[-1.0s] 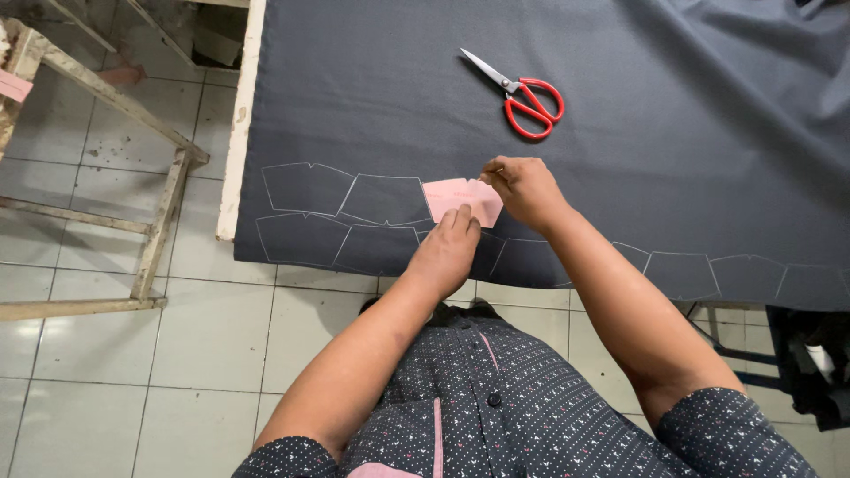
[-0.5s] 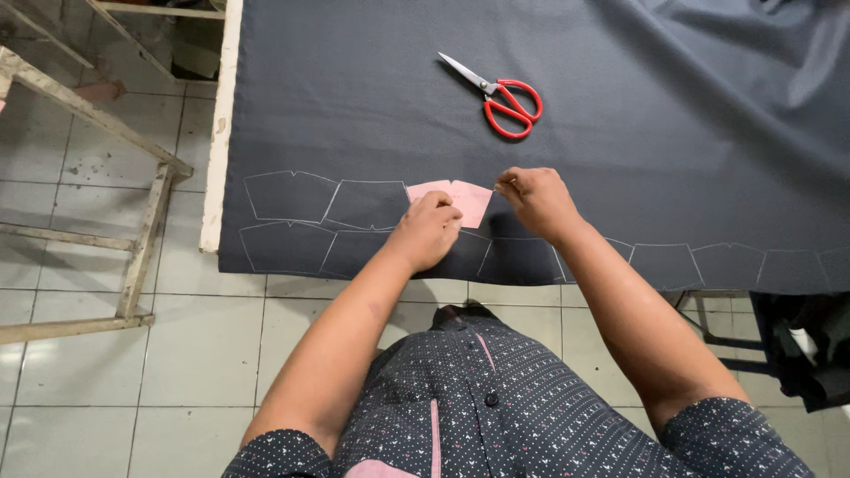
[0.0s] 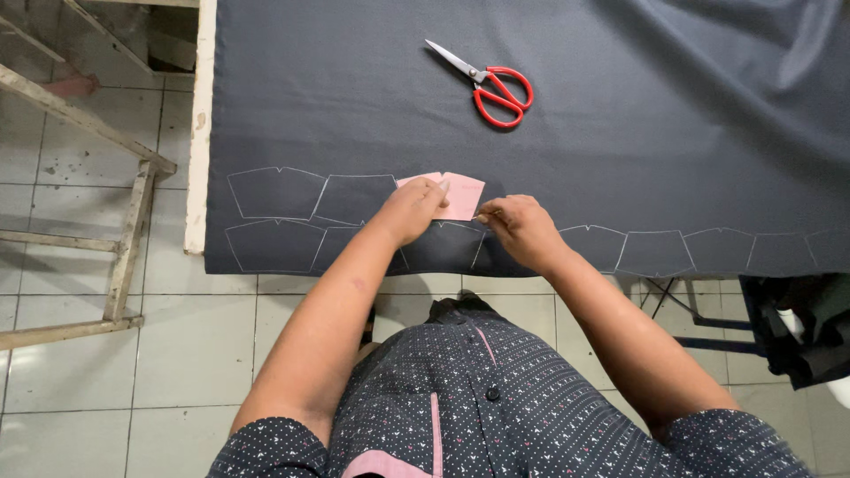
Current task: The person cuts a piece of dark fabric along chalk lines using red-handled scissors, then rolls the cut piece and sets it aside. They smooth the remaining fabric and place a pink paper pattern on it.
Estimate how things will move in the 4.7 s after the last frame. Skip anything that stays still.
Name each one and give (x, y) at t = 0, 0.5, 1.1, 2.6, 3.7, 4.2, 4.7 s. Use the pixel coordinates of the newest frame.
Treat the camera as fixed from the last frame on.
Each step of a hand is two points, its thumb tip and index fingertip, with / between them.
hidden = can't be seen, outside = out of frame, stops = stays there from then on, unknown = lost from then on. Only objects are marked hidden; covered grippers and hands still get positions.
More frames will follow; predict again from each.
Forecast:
pink paper pattern: (442, 195) (443, 196) (441, 199) (498, 205) stops
small marking chalk: (478, 218) (447, 223) hidden hidden hidden hidden hidden
left hand: (444, 185)/(441, 200) (437, 170)/(449, 196) (440, 226)/(438, 207) (458, 221)/(457, 216) (462, 224)/(463, 219) (461, 222)/(462, 220) (474, 232)/(478, 228)
right hand: (480, 220)/(483, 216) (451, 225)/(447, 217) (473, 212)/(483, 183) (540, 223)/(536, 200) stops

